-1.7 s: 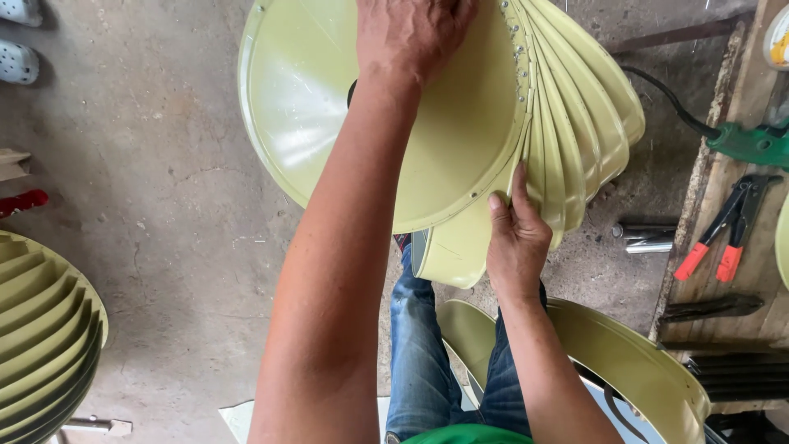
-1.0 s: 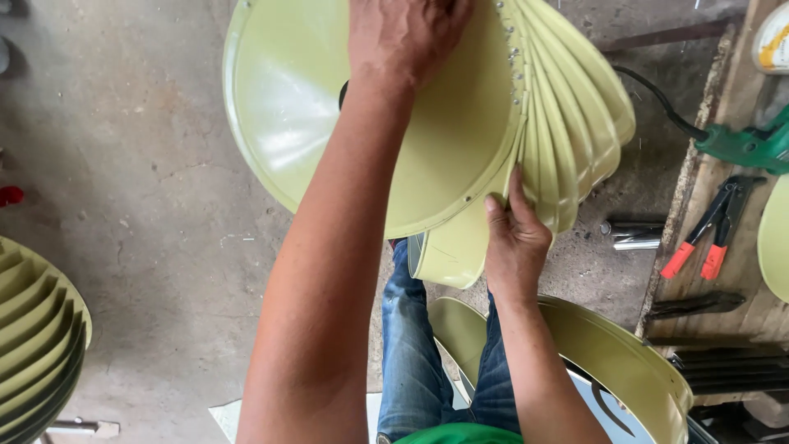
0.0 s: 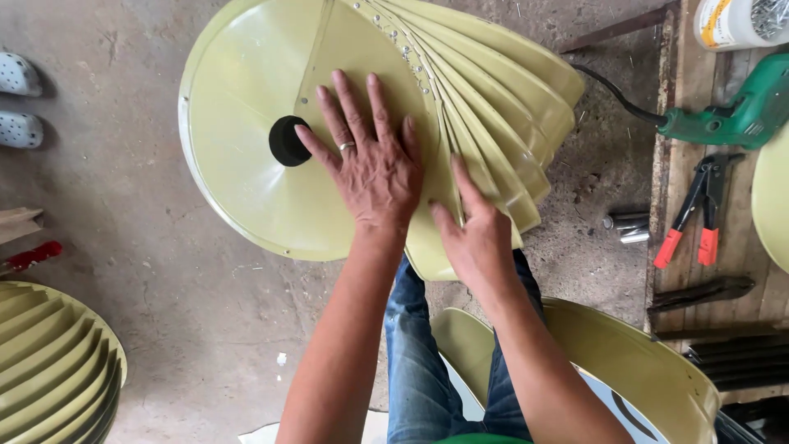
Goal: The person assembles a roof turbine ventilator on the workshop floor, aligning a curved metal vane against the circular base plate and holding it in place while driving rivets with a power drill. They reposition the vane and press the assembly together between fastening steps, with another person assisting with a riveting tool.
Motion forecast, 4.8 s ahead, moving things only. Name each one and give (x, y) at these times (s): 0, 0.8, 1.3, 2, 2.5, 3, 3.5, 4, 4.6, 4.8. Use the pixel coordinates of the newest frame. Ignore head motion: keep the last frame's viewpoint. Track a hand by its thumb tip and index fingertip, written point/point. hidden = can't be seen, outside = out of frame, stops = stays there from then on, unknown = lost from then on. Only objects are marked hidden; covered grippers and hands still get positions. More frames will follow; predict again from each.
pale green turbine ventilator assembly with round plate: (345, 133) (336, 122) (331, 119) (330, 119) (328, 121) (326, 124) (328, 126) (356, 120) (351, 116) (349, 121)
curved pale green metal vane: (432, 244) (422, 227) (419, 223) (418, 224) (415, 226) (409, 232) (413, 236) (440, 230) stops
green power drill: (750, 115) (750, 115) (750, 115) (750, 115) (750, 115) (750, 115) (750, 115) outside outside outside
left hand: (410, 119)/(369, 74) (446, 134)/(363, 71) (456, 145)/(362, 69) (453, 151)/(372, 72) (448, 152)/(373, 73) (446, 157)/(375, 75) (450, 157)/(378, 76) (414, 110)/(357, 67) (374, 107)/(342, 76) (374, 109)/(342, 78)
right hand: (442, 205)/(462, 157) (465, 236)/(498, 208) (459, 247)/(491, 224) (470, 240)/(484, 221) (470, 239)/(479, 219) (466, 240)/(475, 222) (477, 242)/(490, 220) (763, 121)/(720, 136) (760, 104)/(751, 108) (787, 140)/(773, 134)

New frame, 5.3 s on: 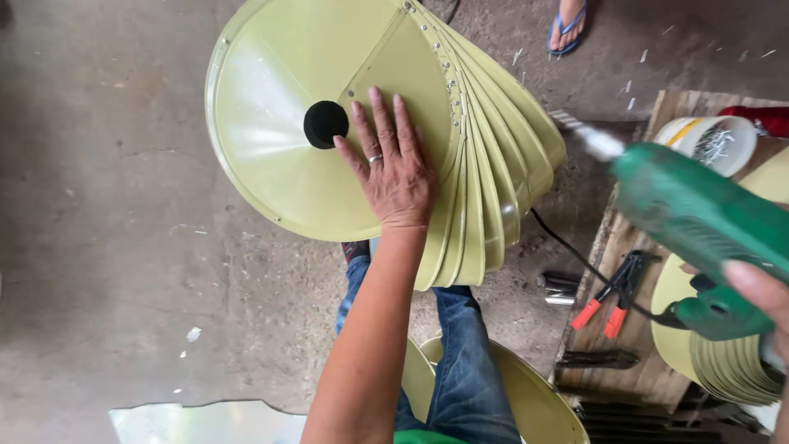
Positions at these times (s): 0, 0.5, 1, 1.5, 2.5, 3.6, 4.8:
pale green turbine ventilator assembly with round plate: (364, 127) (347, 125) (351, 125) (349, 124) (352, 120) (350, 121) (345, 119)
curved pale green metal vane: (434, 247) (428, 237) (429, 236) (428, 234) (430, 225) stops
green power drill: (709, 222) (573, 189) (570, 186) (526, 180) (495, 186) stops
right hand: (750, 262)/(723, 239) (571, 223)/(596, 162) (567, 219)/(589, 156) (529, 220)/(546, 146) (507, 241)/(515, 139) (506, 242)/(505, 142) (500, 248)/(497, 148)

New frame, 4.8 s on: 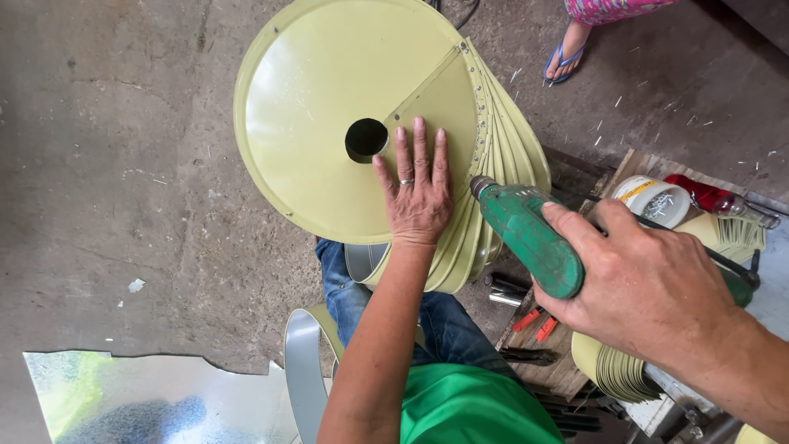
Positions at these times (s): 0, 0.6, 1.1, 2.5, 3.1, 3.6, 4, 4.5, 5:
pale green turbine ventilator assembly with round plate: (380, 137) (382, 139) (386, 139) (471, 207) (483, 207) (508, 182) (497, 158) (508, 157) (506, 158)
curved pale green metal vane: (446, 247) (447, 249) (447, 245) (409, 265) (421, 262) (427, 258) (422, 247) (417, 247) (415, 245)
green power drill: (530, 234) (526, 237) (519, 226) (616, 259) (603, 242) stops
left hand: (442, 165)/(439, 128) (441, 164)/(436, 128) (442, 164)/(438, 127) (454, 156)/(433, 122) (470, 155)/(451, 117) (492, 159)/(463, 115) (461, 141)/(459, 100) (459, 132)/(456, 97) (456, 129)/(453, 93)
right hand: (543, 293)/(554, 207) (542, 296)/(550, 212) (543, 293)/(551, 208) (665, 290)/(649, 273) (564, 303)/(590, 311) (604, 276)/(619, 281) (582, 221)/(589, 222) (474, 209)/(540, 172) (476, 207)/(538, 172)

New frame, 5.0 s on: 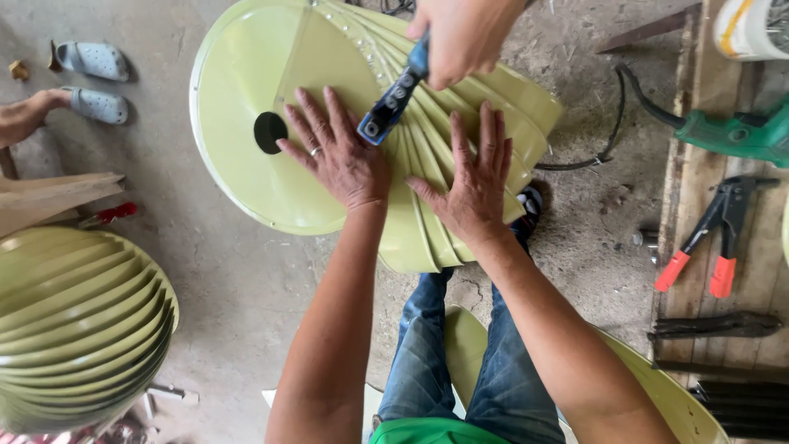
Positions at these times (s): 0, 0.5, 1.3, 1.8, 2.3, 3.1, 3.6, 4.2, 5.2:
pale green turbine ventilator assembly with round plate: (329, 130) (353, 149) (330, 137) (306, 157) (247, 174) (247, 174) (284, 142) (305, 129) (311, 132)
curved pale green metal vane: (402, 237) (391, 249) (383, 237) (402, 248) stops
curved pale green metal vane: hidden outside (776, 257) outside (599, 439) (445, 267) (420, 257) (420, 257) (382, 243)
left hand: (349, 116)/(323, 89) (366, 122)/(323, 98) (335, 126)/(314, 98) (339, 136)/(321, 113) (305, 229)/(303, 214) (399, 322)/(397, 329) (295, 205)/(333, 200) (295, 206)/(337, 210) (452, 205)/(434, 147)
right hand: (412, 180)/(461, 114) outside outside outside outside (443, 289)/(481, 258) (415, 283)/(462, 245) (416, 282)/(458, 246) (408, 235)/(428, 211)

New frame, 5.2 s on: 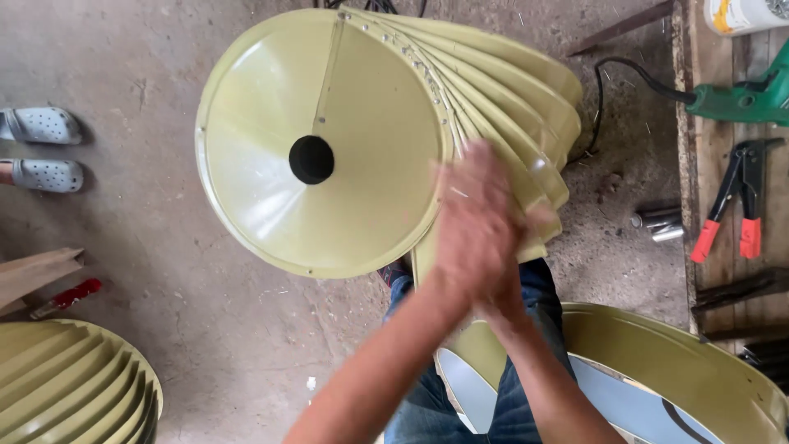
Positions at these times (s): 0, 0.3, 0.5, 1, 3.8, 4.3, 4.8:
pale green turbine ventilator assembly with round plate: (355, 148) (355, 148) (359, 153) (363, 161) hidden hidden (334, 158)
curved pale green metal vane: (437, 259) (437, 259) (455, 154) (459, 148) hidden hidden hidden
curved pale green metal vane: (427, 259) (445, 250) (447, 244) (448, 254) (430, 264) (424, 274) (419, 279)
left hand: (518, 205)/(489, 150) (403, 64)/(368, 22) (374, 34)/(334, 5) (386, 44)/outside unknown
right hand: (454, 246)/(468, 217) (461, 247)/(480, 205) (465, 244)/(479, 205) (461, 234)/(476, 195) (446, 217)/(465, 183) (444, 219)/(461, 185) (438, 224)/(448, 190)

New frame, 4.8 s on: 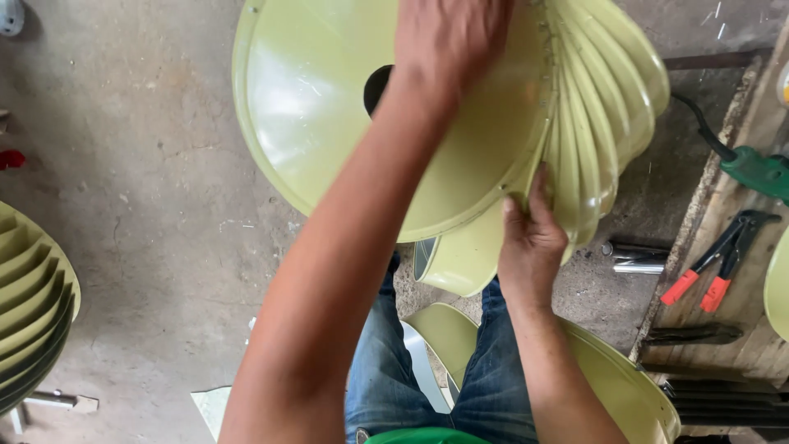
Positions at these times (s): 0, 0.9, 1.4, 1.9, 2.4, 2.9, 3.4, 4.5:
pale green turbine ventilator assembly with round plate: (425, 92) (443, 91) (442, 89) (452, 90) (427, 95) (392, 100) (393, 102) (393, 90)
curved pale green metal vane: (469, 257) (493, 232) (502, 229) (503, 231) (498, 237) (480, 229) (485, 229) (486, 214)
green power drill: (764, 173) (764, 173) outside outside outside (694, 211) (637, 195) (529, 182)
left hand: outside/(489, 5) (497, 109)/(486, 61) (462, 114)/(435, 75) (469, 113)/(446, 73) (465, 123)/(446, 80) (448, 128)/(432, 84) (453, 132)/(437, 87) (459, 127)/(443, 79)
right hand: (508, 202)/(534, 168) (641, 261)/(638, 246) outside/(784, 160) outside outside (707, 257)/(749, 162) (663, 239)/(690, 147) (588, 259)/(615, 139)

